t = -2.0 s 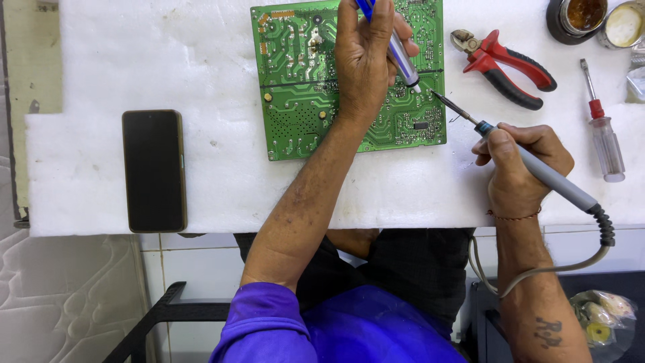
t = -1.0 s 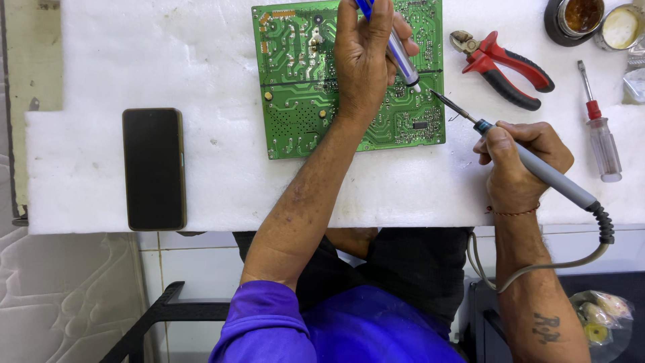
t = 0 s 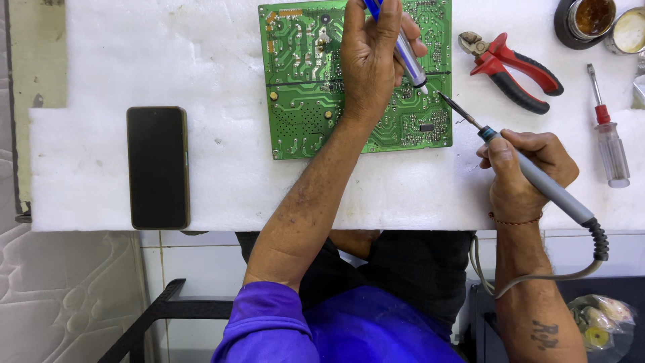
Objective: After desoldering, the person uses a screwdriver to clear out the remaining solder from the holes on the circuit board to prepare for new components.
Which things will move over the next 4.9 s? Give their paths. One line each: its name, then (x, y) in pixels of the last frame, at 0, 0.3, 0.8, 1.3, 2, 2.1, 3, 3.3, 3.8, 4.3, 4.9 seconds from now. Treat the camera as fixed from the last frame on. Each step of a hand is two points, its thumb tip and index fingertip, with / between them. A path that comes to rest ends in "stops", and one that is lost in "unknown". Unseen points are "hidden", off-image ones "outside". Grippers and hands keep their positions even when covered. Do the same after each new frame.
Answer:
grey soldering iron: (521, 163) (520, 166) (517, 168) (521, 167) (521, 165) (521, 166) (527, 167) (532, 171) (569, 174) (555, 180) (557, 179)
blue and silver desoldering pump: (399, 40) (405, 40) (414, 51) (431, 49) (420, 37) (429, 41) (519, 75) (512, 70) (482, 78) (470, 79) (455, 66)
left hand: (392, 8)/(396, 5) (395, 5)/outside outside/(430, 44) outside/(442, 15) (405, 3)/(411, 6) (419, 5)/(425, 13) (562, 65)/(534, 37) (545, 38)/(518, 21) (496, 49)/(484, 26) (482, 51)/(473, 34) (460, 33)/(454, 16)
right hand: (497, 140)/(504, 141) (495, 141)/(502, 143) (494, 142)/(500, 140) (496, 142)/(502, 141) (499, 144)/(506, 144) (497, 142)/(505, 144) (503, 140)/(504, 138) (509, 143)/(511, 138) (509, 157)/(564, 145) (519, 161)/(549, 150) (522, 167)/(551, 150)

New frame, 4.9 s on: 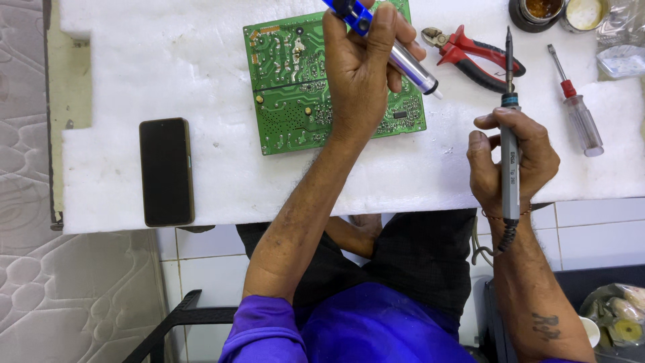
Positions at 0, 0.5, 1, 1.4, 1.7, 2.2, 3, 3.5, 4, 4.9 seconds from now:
grey soldering iron: (509, 139) (506, 127) (499, 131) (498, 128) (499, 130) (498, 129) (499, 130) (493, 135) (467, 150) (479, 139)
blue and silver desoldering pump: (387, 44) (357, 39) (365, 33) (364, 36) stops
left hand: (383, 16)/(378, 4) (348, 11)/(345, 5) (358, 11)/(354, 8) (357, 11)/(351, 6) (353, 10)/(347, 4) (356, 11)/outside (359, 11)/outside (359, 10)/(349, 2) (360, 11)/(350, 2) (364, 13)/(349, 1)
right hand: (479, 134)/(498, 113) (489, 112)/(490, 93) (480, 112)/(484, 113) (478, 110)/(483, 112) (480, 110)/(484, 114) (481, 109)/(485, 117) (481, 111)/(485, 117) (475, 115)/(483, 119) (450, 128)/(460, 127) (456, 126)/(468, 122)

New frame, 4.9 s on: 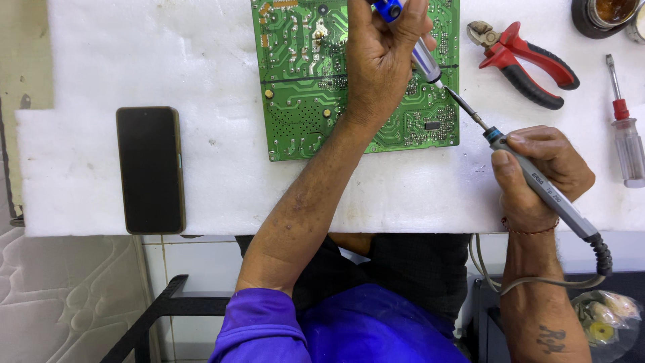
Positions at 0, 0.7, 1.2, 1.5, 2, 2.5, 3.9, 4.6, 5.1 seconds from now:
grey soldering iron: (525, 169) (523, 173) (523, 172) (525, 172) (525, 172) (514, 178) (539, 164) (526, 173) (538, 164)
blue and silver desoldering pump: (411, 38) (409, 38) (412, 35) (417, 36) (429, 44) (427, 39) stops
left hand: (420, 6)/outside (409, 5)/outside (403, 5)/outside (410, 7)/outside (434, 19)/outside (426, 16)/outside (420, 13)/outside (427, 15)/(420, 2) (424, 12)/outside
right hand: (501, 151)/(514, 147) (500, 153)/(514, 150) (502, 152)/(515, 149) (504, 153)/(515, 150) (504, 152)/(516, 149) (493, 154)/(505, 154) (516, 141)/(524, 143) (503, 148)/(514, 146) (518, 139)/(522, 144)

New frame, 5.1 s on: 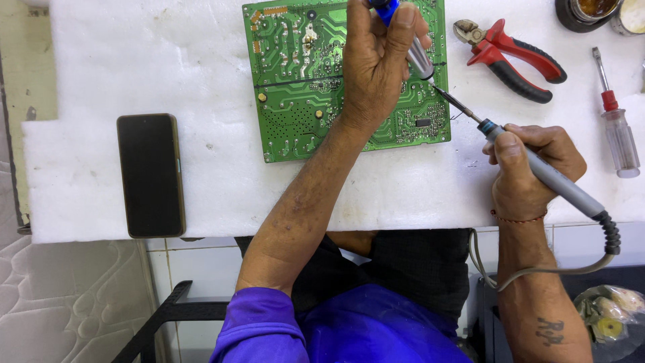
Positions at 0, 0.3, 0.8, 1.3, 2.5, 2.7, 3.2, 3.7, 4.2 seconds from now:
grey soldering iron: (527, 157) (504, 171) (487, 175) (497, 173) (500, 174) (505, 170) (517, 163) (538, 162) (511, 170)
blue and silver desoldering pump: (408, 39) (409, 40) (409, 40) (407, 41) (411, 44) (411, 45) (422, 45) (423, 40) (386, 28)
left hand: (404, 13)/outside (408, 16)/(402, 1) (405, 14)/(400, 11) (405, 15)/(399, 8) (411, 18)/(405, 10) (411, 18)/(406, 8) (431, 30)/(421, 14) (435, 32)/(428, 8) (372, 4)/outside
right hand: (506, 134)/(511, 138) (483, 146)/(496, 147) (466, 149)/(478, 153) (477, 149)/(490, 149) (479, 149)/(491, 148) (487, 146)/(497, 146) (494, 140)/(504, 139) (523, 141)/(528, 138) (492, 150)/(506, 145)

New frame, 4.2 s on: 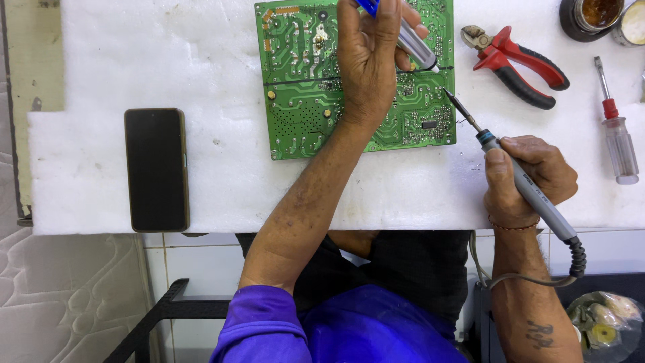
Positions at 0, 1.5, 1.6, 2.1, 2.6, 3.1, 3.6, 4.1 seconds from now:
grey soldering iron: (515, 172) (525, 166) (523, 166) (532, 159) (532, 157) (525, 160) (537, 154) (532, 161)
blue and silver desoldering pump: (399, 29) (408, 33) stops
left hand: (387, 6)/outside (401, 11)/(403, 8) (401, 10)/(402, 9) (407, 12)/(407, 8) (405, 11)/(406, 5) (406, 12)/outside stops
right hand: (496, 152)/(510, 148) (504, 143)/(514, 142) (501, 144)/(511, 143) (508, 136)/(513, 137) (509, 132)/(515, 138) (501, 138)/(511, 137) (514, 135)/(520, 136) (509, 138)/(516, 139)

